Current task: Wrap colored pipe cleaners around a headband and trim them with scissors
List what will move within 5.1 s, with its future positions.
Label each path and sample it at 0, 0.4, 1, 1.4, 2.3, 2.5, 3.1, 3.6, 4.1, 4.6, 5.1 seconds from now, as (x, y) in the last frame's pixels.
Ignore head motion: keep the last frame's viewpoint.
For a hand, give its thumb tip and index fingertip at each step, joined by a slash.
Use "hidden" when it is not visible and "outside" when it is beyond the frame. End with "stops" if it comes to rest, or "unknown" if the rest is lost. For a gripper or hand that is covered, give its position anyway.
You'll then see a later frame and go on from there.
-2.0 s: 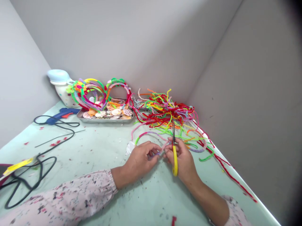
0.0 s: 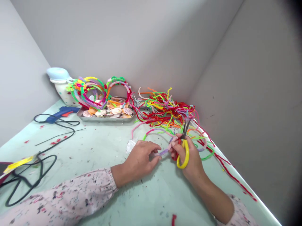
yellow and red handled scissors: (182, 143) (183, 142) (180, 145) (181, 143) (180, 145) (182, 144) (185, 143) (182, 143) (181, 143) (185, 141) (177, 146)
left hand: (159, 158)/(161, 152) (158, 154)/(162, 153) (160, 154)/(165, 153) (160, 155)/(166, 151) (161, 158)/(162, 160) (162, 158)/(163, 162) (159, 156)/(160, 156) (156, 156)/(159, 158) (159, 156)/(159, 159) (160, 154)/(162, 153) (160, 153)/(161, 152)
right hand: (173, 140)/(175, 136) (173, 140)/(177, 136) (168, 143)/(172, 137) (172, 140)/(174, 137) (169, 143)/(173, 137) (171, 140)/(176, 136) (176, 139)/(179, 136) (173, 141)/(175, 137) (171, 141)/(174, 138) (179, 138)/(180, 136) (166, 144)/(170, 139)

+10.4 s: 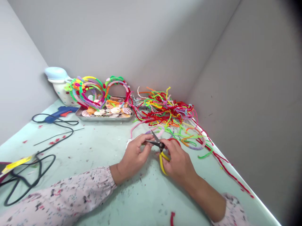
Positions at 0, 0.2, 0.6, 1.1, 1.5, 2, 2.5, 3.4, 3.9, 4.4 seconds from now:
yellow and red handled scissors: (163, 148) (164, 147) (164, 146) (165, 145) (165, 145) (164, 146) (164, 143) (156, 138) stops
headband wrapped in pink and purple pipe cleaners: (153, 136) (153, 136) (152, 136) (152, 136) (150, 136) (149, 131) (145, 127) stops
left hand: (150, 144)/(155, 138) (151, 144)/(154, 136) (152, 144)/(150, 130) (153, 143)/(150, 130) (153, 142)/(149, 129) (152, 140)/(149, 129) (144, 131)/(147, 129) (145, 134)/(148, 135) (145, 135)/(149, 133) (145, 134)/(149, 131)
right hand: (162, 154)/(160, 141) (162, 153)/(161, 140) (165, 151)/(162, 139) (170, 151)/(163, 139) (168, 148)/(162, 138) (162, 148)/(160, 139) (157, 148)/(162, 134) (153, 144)/(154, 130) (155, 142)/(155, 130) (156, 140)/(155, 130)

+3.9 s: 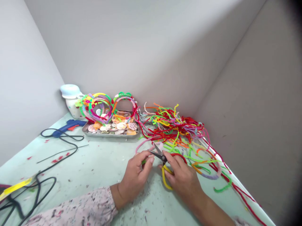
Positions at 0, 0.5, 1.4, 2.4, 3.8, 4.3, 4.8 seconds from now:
yellow and red handled scissors: (166, 161) (166, 163) (167, 160) (169, 173) (169, 172) stops
headband wrapped in pink and purple pipe cleaners: (153, 149) (152, 149) (153, 147) (149, 145) (149, 145) (150, 146) (151, 147)
left hand: (153, 159)/(157, 156) (153, 158)/(157, 153) (155, 159)/(157, 159) (147, 150)/(150, 145) (148, 151)/(152, 144) (149, 152)/(154, 148) (150, 154)/(155, 147)
right hand: (163, 166)/(163, 152) (164, 164)/(162, 152) (164, 163)/(164, 152) (170, 166)/(159, 176) (170, 169)/(159, 174) (170, 168)/(159, 170) (160, 173)/(160, 160)

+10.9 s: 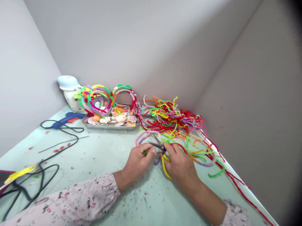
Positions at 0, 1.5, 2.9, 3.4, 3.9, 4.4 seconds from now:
yellow and red handled scissors: (165, 151) (166, 151) (175, 148) (176, 148) (177, 147) (181, 147)
headband wrapped in pink and purple pipe cleaners: (150, 139) (151, 138) (156, 141) (156, 141) (157, 141) (161, 143)
left hand: (156, 149)/(158, 154) (156, 150)/(160, 146) (161, 155)/(166, 160) (161, 155)/(166, 158) (162, 157)/(166, 161) (161, 158)/(165, 156)
right hand: (163, 153)/(163, 145) (164, 152)/(163, 144) (165, 149)/(167, 141) (166, 148)/(168, 140) (166, 147)/(168, 141) (175, 144)/(174, 150)

